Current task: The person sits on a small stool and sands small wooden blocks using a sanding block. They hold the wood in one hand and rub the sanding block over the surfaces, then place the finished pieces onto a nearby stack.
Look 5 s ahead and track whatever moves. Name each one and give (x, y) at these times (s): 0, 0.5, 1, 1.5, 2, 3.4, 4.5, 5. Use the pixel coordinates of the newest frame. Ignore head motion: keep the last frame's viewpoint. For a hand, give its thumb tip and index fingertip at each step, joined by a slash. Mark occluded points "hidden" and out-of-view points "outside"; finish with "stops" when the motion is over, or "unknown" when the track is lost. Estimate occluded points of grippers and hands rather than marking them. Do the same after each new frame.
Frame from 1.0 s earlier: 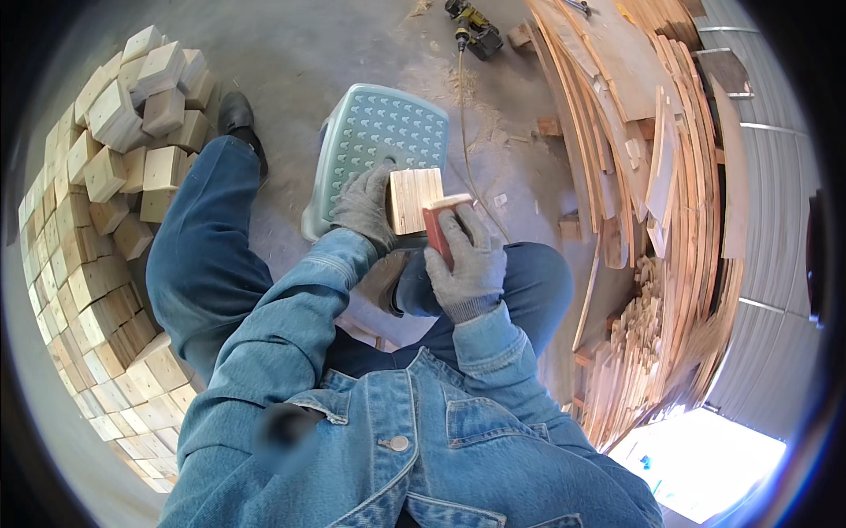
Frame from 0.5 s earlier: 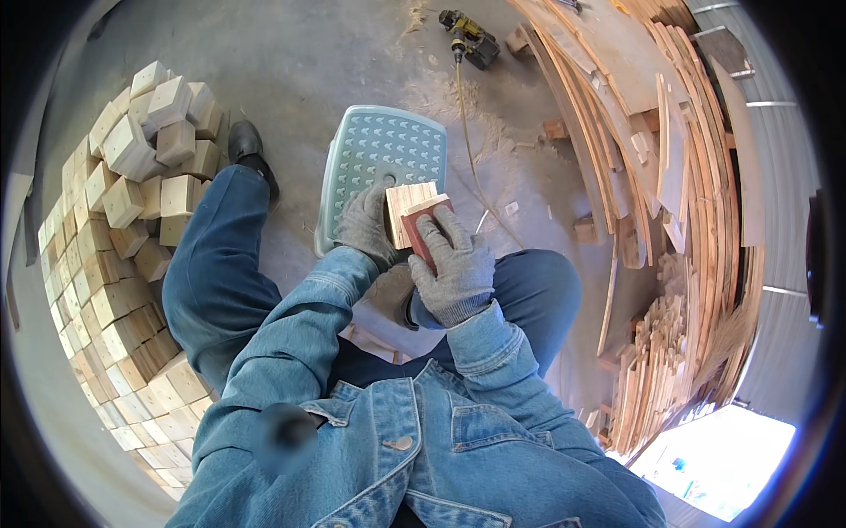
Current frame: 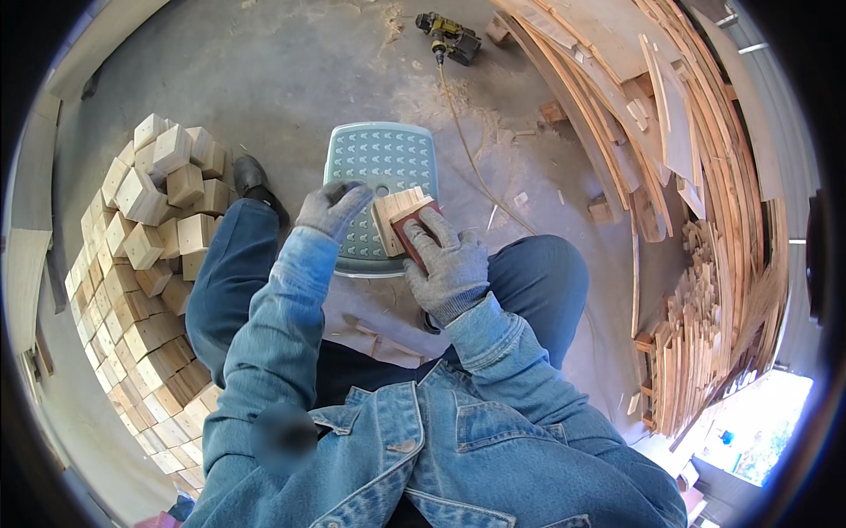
red sanding block: (416, 232) (416, 232) (417, 232) (416, 230) (415, 231) (415, 230) (429, 224) (444, 250)
left hand: (367, 194)/(363, 188) (388, 186)/(379, 190) (392, 188)/(383, 191) (386, 187)/(382, 193) (379, 179)/(373, 186) (350, 174)/(331, 154) (380, 244)/(365, 213) (390, 261)/(353, 218)
right hand: (412, 266)/(410, 226) (411, 265)/(409, 226) (415, 267)/(413, 227) (414, 269)/(414, 228) (414, 267)/(413, 227) (414, 265)/(413, 225) (422, 225)/(432, 194) (434, 255)/(446, 222)

